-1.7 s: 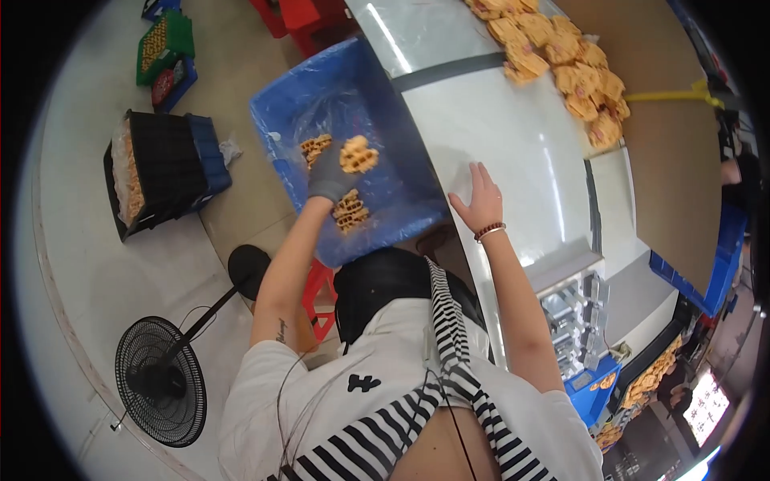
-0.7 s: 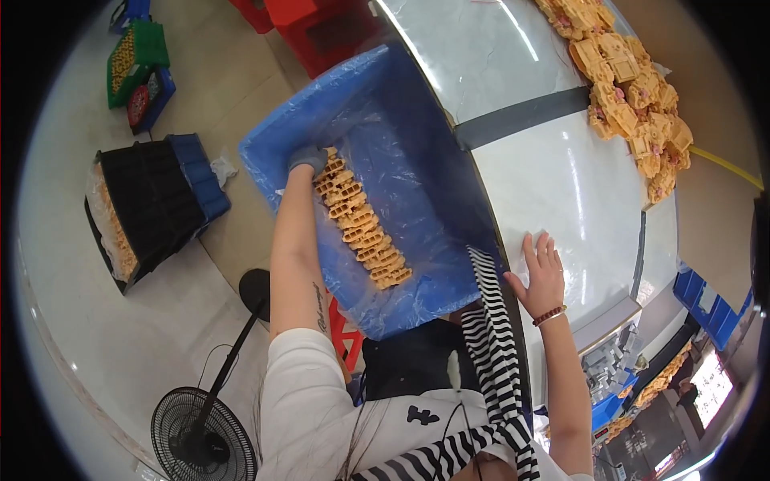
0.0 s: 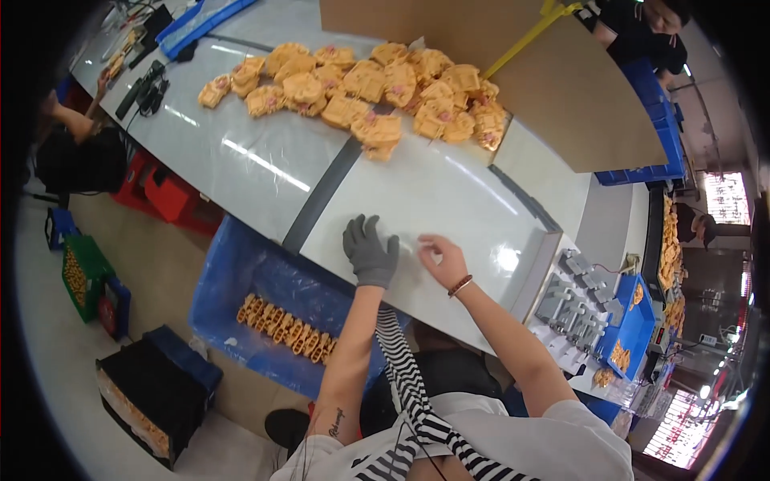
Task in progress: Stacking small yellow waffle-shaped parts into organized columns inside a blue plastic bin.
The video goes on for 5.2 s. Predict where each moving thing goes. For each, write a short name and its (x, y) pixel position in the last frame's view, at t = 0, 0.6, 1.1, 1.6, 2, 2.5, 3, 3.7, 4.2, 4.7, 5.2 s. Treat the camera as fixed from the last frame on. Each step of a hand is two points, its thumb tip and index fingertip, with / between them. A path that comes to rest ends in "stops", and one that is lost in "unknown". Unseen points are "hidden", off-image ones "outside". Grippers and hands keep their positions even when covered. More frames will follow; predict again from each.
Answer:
stack of yellow waffle-shaped parts: (488, 130) (487, 132) (473, 147) (425, 259) (458, 301) (452, 292) (456, 275) (451, 301) (443, 303) (452, 298) (454, 299)
yellow plastic part: hidden (490, 114) (484, 127) (447, 165) stops
left hand: (391, 237)/(375, 218) (404, 240)/(389, 220) (400, 240)/(386, 220) (425, 262)/(405, 246) (456, 298)/(448, 282) (457, 305)/(440, 271) (444, 284)/(429, 260) (442, 287)/(437, 268) (421, 275)/(431, 270) (436, 275)/(429, 260) (440, 293)/(432, 277)
right hand: (420, 255)/(421, 242) (484, 132)/(484, 137) (474, 135)/(475, 134) (433, 288)/(436, 258) (450, 300)/(449, 278) (453, 290)/(455, 268) (453, 284)/(466, 261) (470, 304)/(456, 301) (460, 308)/(451, 296) (466, 296)/(459, 286) (468, 293)/(460, 282)

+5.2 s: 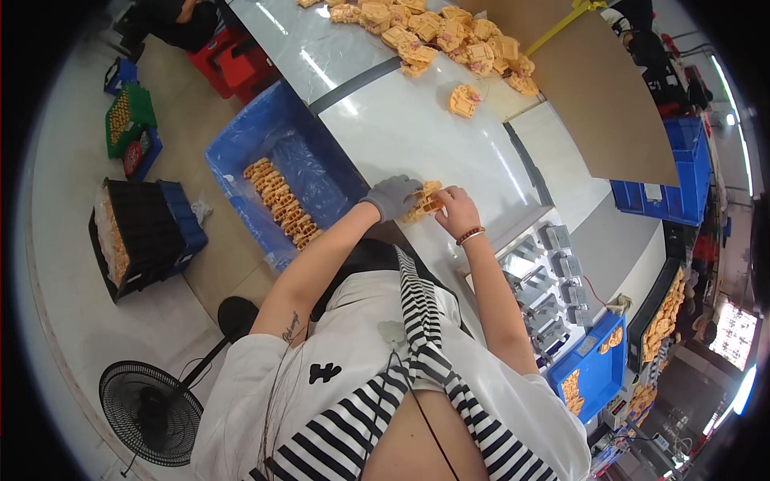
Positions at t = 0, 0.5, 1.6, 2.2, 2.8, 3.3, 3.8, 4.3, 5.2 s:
stack of yellow waffle-shaped parts: (423, 201) (410, 191) (263, 167) (240, 171) (256, 167) (256, 167) (258, 160) stops
yellow plastic part: (464, 101) (464, 101) (464, 101) (464, 101) (464, 101) (464, 101) (464, 101) (464, 101) (469, 86)
left hand: (415, 199)/(416, 186) (403, 199)/(397, 179) (253, 171)/(247, 162) (264, 161)/(263, 154) (280, 171)/(267, 163) (271, 172)/(267, 168) (280, 168)/(265, 155) (282, 147)/(262, 141) (390, 161)/(384, 140)
right hand: (440, 212)/(437, 197) (422, 206)/(425, 187) (399, 204)/(399, 173) (393, 204)/(394, 174) (396, 204)/(398, 175) (396, 204)/(398, 176) (398, 202)/(401, 173) (392, 200)/(394, 173) (440, 119)/(444, 101)

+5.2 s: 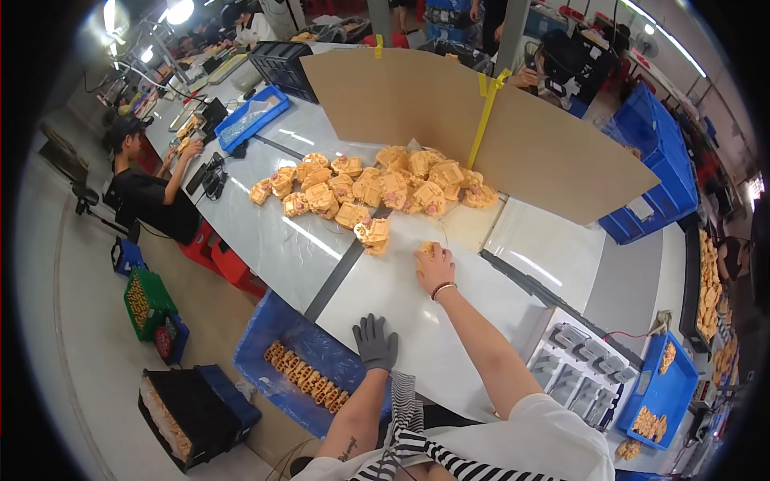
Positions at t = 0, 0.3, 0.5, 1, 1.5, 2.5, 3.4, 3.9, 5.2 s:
yellow plastic part: (428, 250) (419, 311) (420, 313) (426, 319) stops
yellow plastic part: hidden hidden hidden hidden (354, 255) (398, 322) stops
yellow plastic part: (393, 190) (393, 190) (393, 190) (394, 187) (417, 250) (415, 274) stops
yellow plastic part: (431, 198) (431, 198) (431, 198) (431, 198) (431, 198) (428, 198) (482, 282) stops
yellow plastic part: hidden hidden hidden hidden (402, 198) (402, 198) (402, 198) (415, 247) (449, 336)
bunch of yellow plastic parts: hidden hidden hidden hidden (427, 178) (427, 178) (427, 178) (427, 178) (454, 201)
right hand: (422, 275)/(418, 256) (423, 331)/(415, 323) (424, 332)/(425, 316) (355, 217)/(358, 184) (391, 286)/(384, 267) (430, 217)/(449, 186) (413, 230)/(413, 201) (426, 264)/(426, 240) (453, 212)/(479, 195)

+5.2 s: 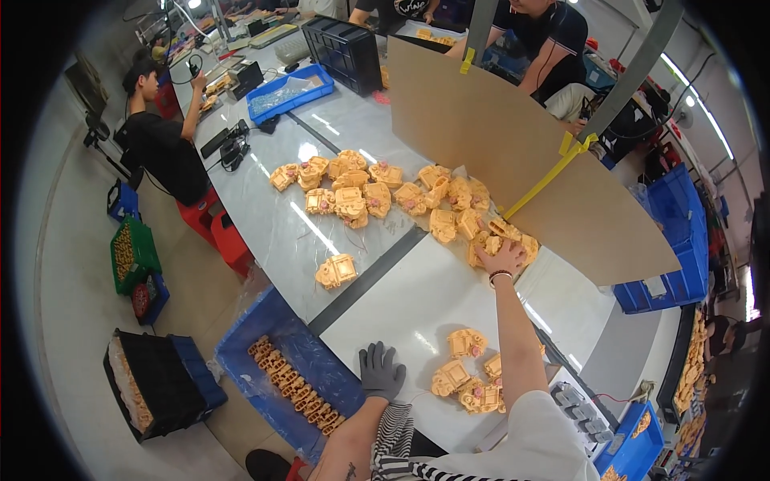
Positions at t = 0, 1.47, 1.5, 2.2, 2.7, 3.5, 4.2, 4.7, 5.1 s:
bunch of yellow plastic parts: (493, 244) (488, 339) stops
pair of yellow plastic parts: hidden (510, 234) (510, 234) (503, 261) (462, 332) (463, 404) stops
yellow plastic part: (443, 225) (443, 225) (443, 225) (443, 225) (443, 225) (443, 225) (443, 225) (429, 314) (425, 370)
bunch of yellow plastic parts: hidden (465, 195) (465, 195) (465, 195) (465, 195) (465, 195) (458, 193) (433, 268) (441, 328)
yellow plastic part: hidden (467, 223) (467, 223) (467, 223) (467, 223) (467, 223) (467, 223) (487, 284) (485, 298)
right hand: (481, 249)/(511, 239) (489, 281)/(502, 262) (491, 268)/(508, 248) (499, 269)/(514, 260) (468, 348)/(478, 328) (497, 341)/(520, 313) (453, 194)/(475, 184) (439, 282)/(442, 259) (457, 318)/(450, 306)

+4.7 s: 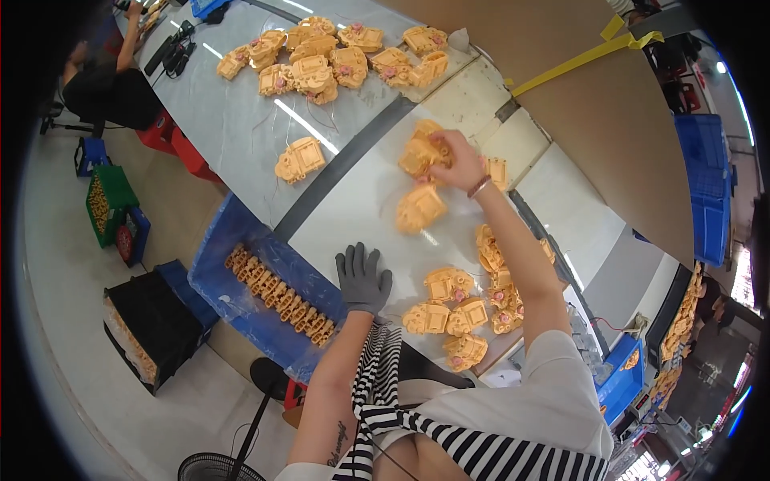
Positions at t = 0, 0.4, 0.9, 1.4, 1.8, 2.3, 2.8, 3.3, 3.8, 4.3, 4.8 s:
yellow plastic part: (300, 160) (300, 160) (300, 160) (302, 167) (498, 272) (497, 315) hidden hidden hidden hidden hidden
yellow plastic part: (420, 208) (416, 281) stops
bunch of yellow plastic parts: (425, 149) (435, 226) (445, 236) stops
yellow plastic part: (494, 174) (491, 192) (485, 214) stops
pair of yellow plastic parts: (409, 67) (409, 67) (409, 67) (409, 67) (409, 67) (409, 67) (409, 67) (400, 63) (493, 275) (478, 266) (467, 288)
right hand: (433, 166)/(436, 138) (454, 214)/(446, 199) (472, 187)/(466, 172) (320, 178)/(303, 145) (503, 294)/(508, 249) (534, 284)/(541, 255) (420, 95)/(436, 48) (397, 88)/(421, 62) (492, 301)/(509, 257) (489, 266)/(500, 232) (412, 57)/(421, 27)

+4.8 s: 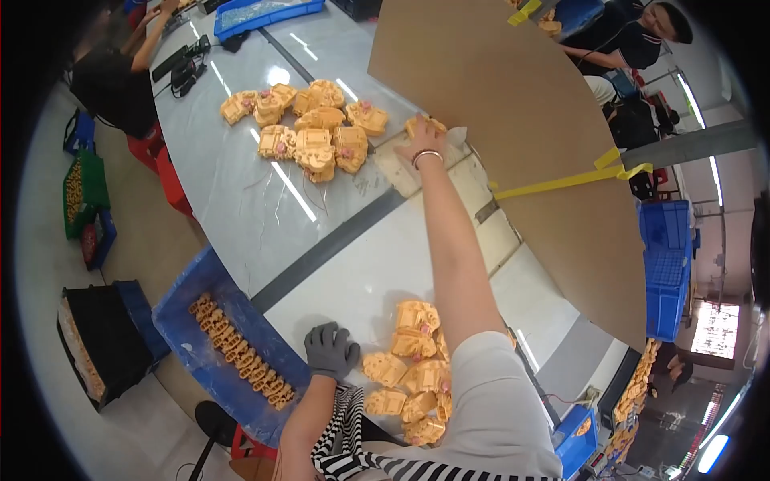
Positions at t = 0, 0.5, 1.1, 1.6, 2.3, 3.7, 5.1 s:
yellow plastic part: (423, 126) (420, 209) (444, 208) (489, 366) (471, 381) hidden hidden
yellow plastic part: (314, 149) (314, 149) (314, 149) (314, 149) (314, 149) (305, 229) (375, 308)
right hand: (401, 141)/(416, 112) (441, 262)/(449, 245) (427, 214)/(457, 194) (480, 377)/(503, 349) (351, 229)/(380, 172) (297, 253)/(293, 228) (317, 141)/(313, 104)

